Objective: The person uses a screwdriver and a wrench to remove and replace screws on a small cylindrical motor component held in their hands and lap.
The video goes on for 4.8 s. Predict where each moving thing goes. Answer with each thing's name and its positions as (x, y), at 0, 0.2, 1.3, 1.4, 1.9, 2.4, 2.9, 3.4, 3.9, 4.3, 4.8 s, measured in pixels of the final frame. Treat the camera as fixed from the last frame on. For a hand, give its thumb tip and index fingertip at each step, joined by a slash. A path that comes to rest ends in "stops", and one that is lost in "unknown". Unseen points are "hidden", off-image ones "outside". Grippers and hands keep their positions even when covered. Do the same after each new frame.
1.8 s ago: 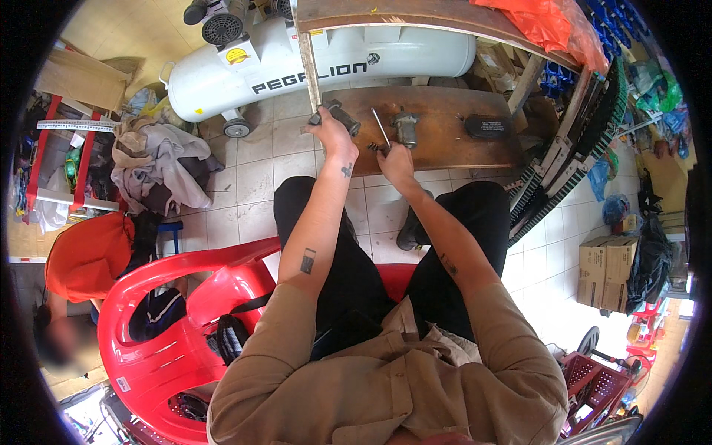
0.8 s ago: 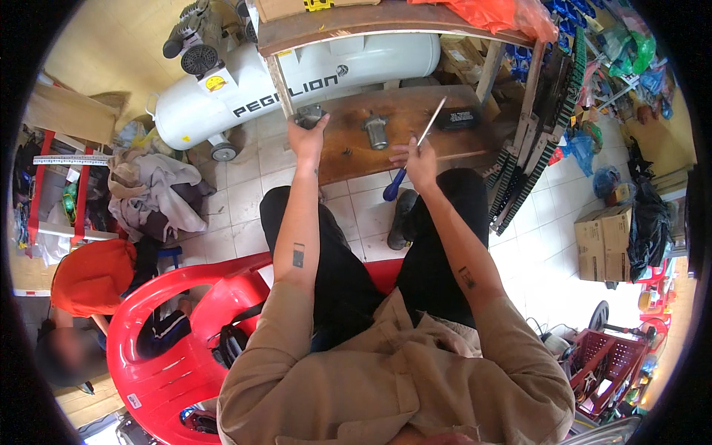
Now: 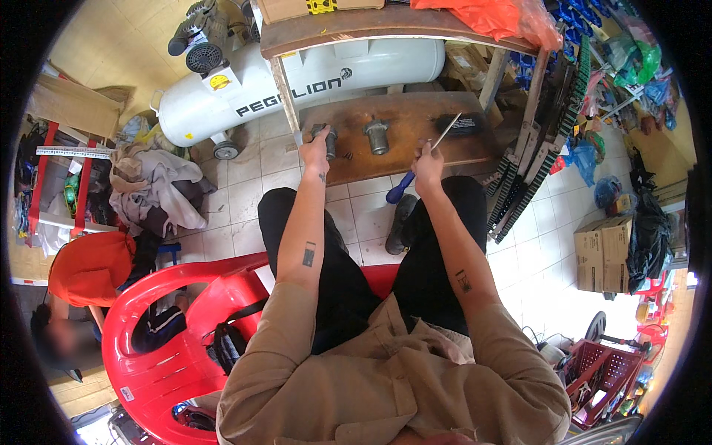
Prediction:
dark gray cylindrical motor: (326, 140) (327, 141) (317, 122) (318, 121) (315, 118) (320, 122) (321, 121) (320, 122) (323, 122) (328, 137) (321, 137)
left hand: (327, 127)/(321, 127) (327, 127)/(321, 128) (327, 116)/(307, 117) (331, 116)/(306, 114) (335, 115)/(302, 111) (321, 117)/(307, 116) (316, 116)/(314, 115) (303, 117)/(314, 116) (311, 113)/(320, 117) (324, 124)/(323, 129) (334, 139)/(323, 134)

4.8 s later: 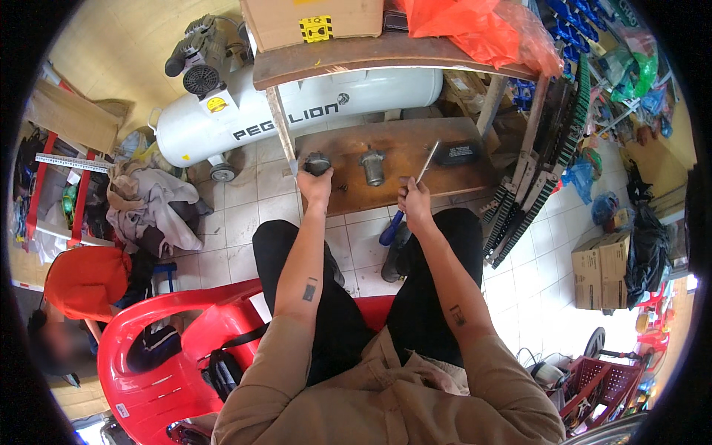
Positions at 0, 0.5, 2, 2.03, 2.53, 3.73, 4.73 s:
blue-handled long screwdriver: (415, 188) (413, 187) (424, 183) (423, 183) (412, 179) (380, 177) (371, 190)
silver cylindrical motor: (373, 167) (373, 167) (374, 167) (374, 167) (376, 166) (363, 170) (327, 161)
left hand: (331, 168)/(320, 162) (326, 168)/(311, 164) (374, 193)/(357, 149) (374, 192)/(357, 148) (376, 187)/(367, 146) (342, 155)/(367, 158) (311, 141)/(330, 146)
right hand: (412, 178)/(401, 180) (411, 177)/(400, 179) (429, 170)/(420, 173) (428, 170)/(419, 172) (410, 167)/(401, 172) (384, 170)/(374, 192) (372, 193)/(379, 204)

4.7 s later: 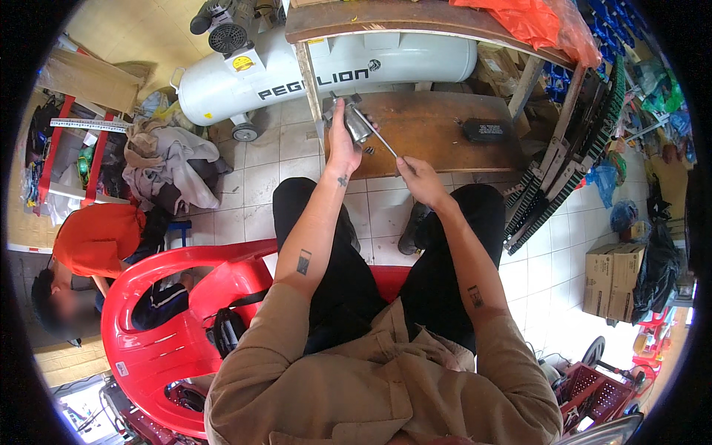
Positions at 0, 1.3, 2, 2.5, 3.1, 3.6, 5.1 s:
blue-handled long screwdriver: (397, 157) (396, 159) (401, 159) (401, 164) (410, 161) (403, 164) (410, 169)
silver cylindrical motor: (355, 121) (356, 123) (360, 120) (364, 124) (368, 125) (371, 125) (380, 133)
left hand: (340, 101)/(359, 108) (338, 101)/(357, 111) (347, 102)/(359, 108) (356, 105)/(365, 115) (357, 107)/(369, 115) (361, 109)/(368, 113) (376, 119)/(385, 124)

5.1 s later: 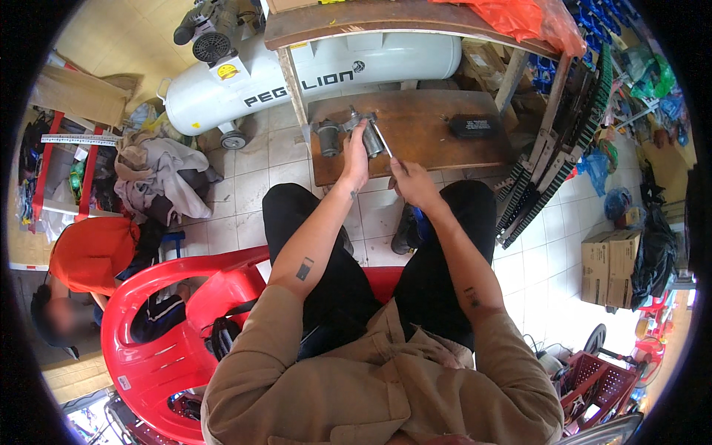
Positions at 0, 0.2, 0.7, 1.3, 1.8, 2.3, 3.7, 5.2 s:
blue-handled long screwdriver: (398, 169) (400, 174) (401, 174) (401, 180) (402, 179) (415, 179) (414, 149) (388, 166)
silver cylindrical motor: (367, 135) (368, 138) (367, 135) (371, 137) (375, 141) (380, 146) (350, 128) (345, 126)
left hand: (362, 121)/(371, 125) (364, 124)/(369, 127) (360, 123)/(367, 125) (365, 125)/(372, 130) (371, 129)/(378, 130) (383, 134)/(386, 138) (342, 115)/(353, 117) (332, 111)/(343, 110)
right hand: (389, 169)/(390, 174) (395, 174)/(392, 179) (381, 167)/(396, 176) (396, 166)/(383, 174) (389, 179)/(403, 178) (395, 164)/(402, 171) (417, 145)/(405, 151) (393, 164)/(390, 183)

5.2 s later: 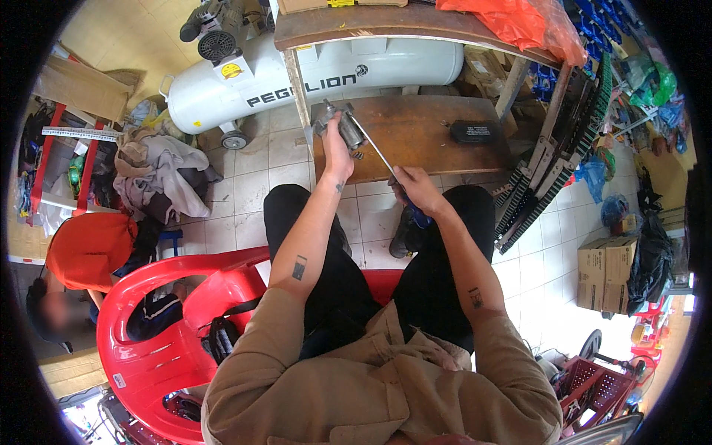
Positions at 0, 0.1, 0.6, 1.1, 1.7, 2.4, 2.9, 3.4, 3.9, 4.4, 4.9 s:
left hand: (335, 114)/(346, 113) (336, 115)/(346, 114) (336, 116)/(346, 116) (339, 117)/(352, 119) (340, 117)/(352, 120) (339, 117)/(350, 119) (342, 118)/(354, 120) (345, 118)/(353, 120) (326, 113)/(355, 112) (341, 111)/(356, 112) (354, 120)/(361, 114)

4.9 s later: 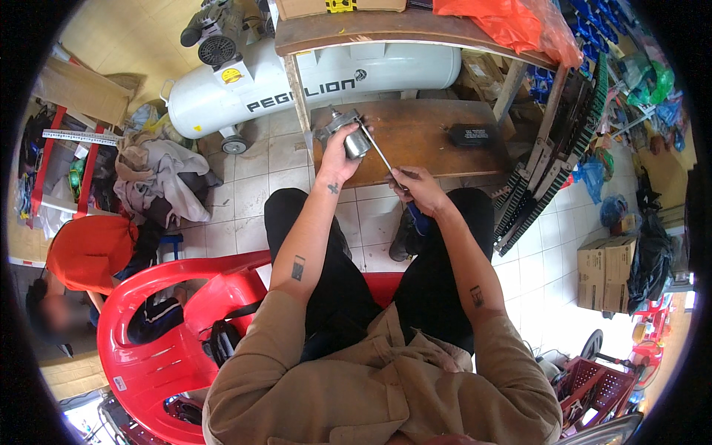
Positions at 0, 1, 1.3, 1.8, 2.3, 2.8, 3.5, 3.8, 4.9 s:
blue-handled long screwdriver: (394, 175) (424, 164) (426, 162) (426, 166) (421, 162) (432, 150) (435, 146) (447, 143) (394, 175)
silver cylindrical motor: (350, 135) (365, 147) (386, 158) (388, 158) (382, 158) (380, 156) (366, 147) (364, 146) (354, 141)
left hand: (354, 124)/(360, 118) (377, 136)/(374, 133) (398, 155)/(397, 148) (401, 161)/(398, 151) (393, 152)/(392, 150) (391, 144)/(390, 146) (374, 135)/(371, 136) (367, 129)/(369, 134) (340, 113)/(356, 124)
right hand: (395, 170)/(388, 179) (403, 155)/(403, 157) (408, 151)/(406, 154) (406, 157)/(409, 165) (396, 162)/(397, 158) (411, 147)/(415, 147) (421, 152)/(430, 153) (434, 142)/(441, 144) (392, 179)/(393, 186)

